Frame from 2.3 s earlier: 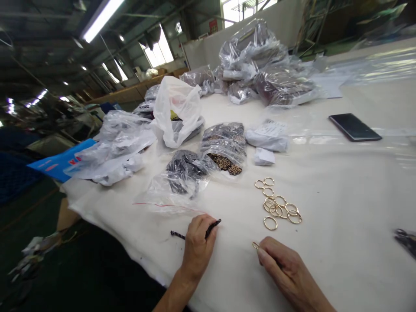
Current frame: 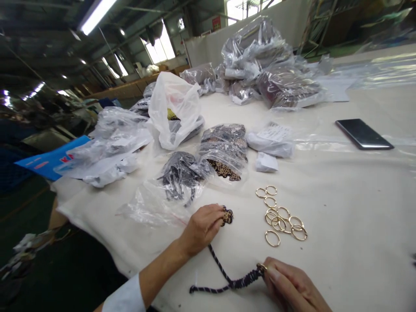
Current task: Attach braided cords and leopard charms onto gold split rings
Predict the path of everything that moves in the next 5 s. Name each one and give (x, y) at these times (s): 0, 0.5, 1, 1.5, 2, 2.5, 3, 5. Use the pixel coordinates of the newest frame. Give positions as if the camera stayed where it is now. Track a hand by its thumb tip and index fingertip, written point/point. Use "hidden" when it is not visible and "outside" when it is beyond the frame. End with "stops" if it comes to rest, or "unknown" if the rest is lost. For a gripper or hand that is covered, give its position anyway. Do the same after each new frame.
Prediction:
dark braided cord: (236, 279) (238, 283) (241, 284) (253, 291) (245, 293) (260, 280) (261, 281) hidden
leopard print charm: (227, 216) (224, 221) (229, 254) (252, 273) (249, 267) (250, 267) (249, 268) hidden
gold split ring: (272, 238) (272, 238) (272, 238) (272, 238) (272, 238) (272, 238) (272, 238) (287, 265)
left hand: (221, 218)/(227, 212) (228, 226)/(228, 208) (238, 264)/(241, 241) (272, 276)/(268, 279) (275, 277)/(267, 273) (266, 274)/(270, 274) (259, 273)/(266, 274) (284, 263)/(286, 265)

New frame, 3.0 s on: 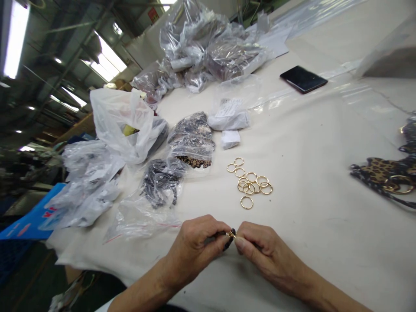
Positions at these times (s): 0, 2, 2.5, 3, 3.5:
gold split ring: (246, 203) (256, 220) (238, 222) (232, 216) (234, 208)
left hand: (226, 237)/(233, 235) (248, 219)/(251, 221) (231, 230)/(235, 232) (225, 222)/(227, 226) (227, 216)/(230, 206)
right hand: (236, 239)/(250, 257) (332, 223)/(322, 209) (236, 216)/(241, 240) (228, 210)/(234, 233) (228, 210)/(229, 218)

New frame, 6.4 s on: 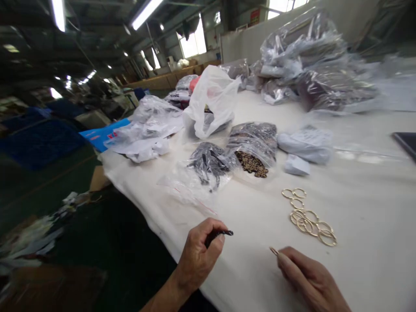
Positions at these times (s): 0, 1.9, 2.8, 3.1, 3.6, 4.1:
gold split ring: (274, 251) hidden (281, 256) (285, 253) stops
dark braided cord: (216, 236) hidden (252, 257) (260, 254) (289, 251) (281, 258)
leopard print charm: hidden (260, 169) (256, 205) (259, 237) (269, 262) (271, 264)
left hand: (221, 235)/(227, 235) (259, 174)/(257, 164) (256, 205)/(252, 199) (268, 223)/(263, 221) (286, 252)/(274, 244) (289, 259)/(278, 252)

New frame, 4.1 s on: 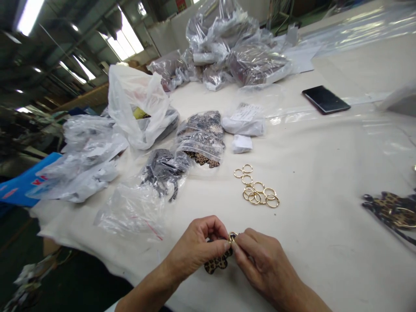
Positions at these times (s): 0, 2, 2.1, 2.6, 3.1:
gold split ring: hidden (255, 218) (260, 227) (247, 231) (244, 231)
left hand: (233, 245)/(226, 241) (252, 214)/(254, 219) (254, 224)/(255, 226) (242, 230)/(242, 236) (241, 224)/(242, 223)
right hand: (237, 245)/(240, 259) (295, 233)/(288, 218) (269, 228)/(266, 229) (250, 227)/(248, 250) (252, 223)/(240, 236)

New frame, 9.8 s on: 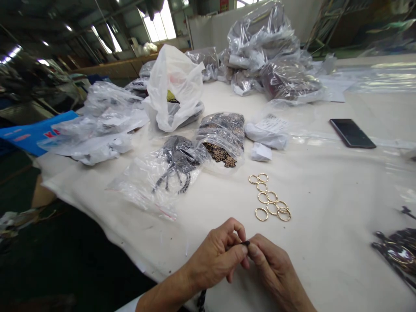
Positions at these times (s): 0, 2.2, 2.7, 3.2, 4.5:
dark braided cord: (218, 273) hidden (241, 259) (236, 273) (231, 278)
leopard print charm: hidden (221, 171) (218, 162) (218, 235) (229, 251)
left hand: (248, 246)/(243, 242) (224, 176)/(222, 168) (218, 173)/(224, 164) (235, 235)/(229, 223) (241, 254)/(253, 255)

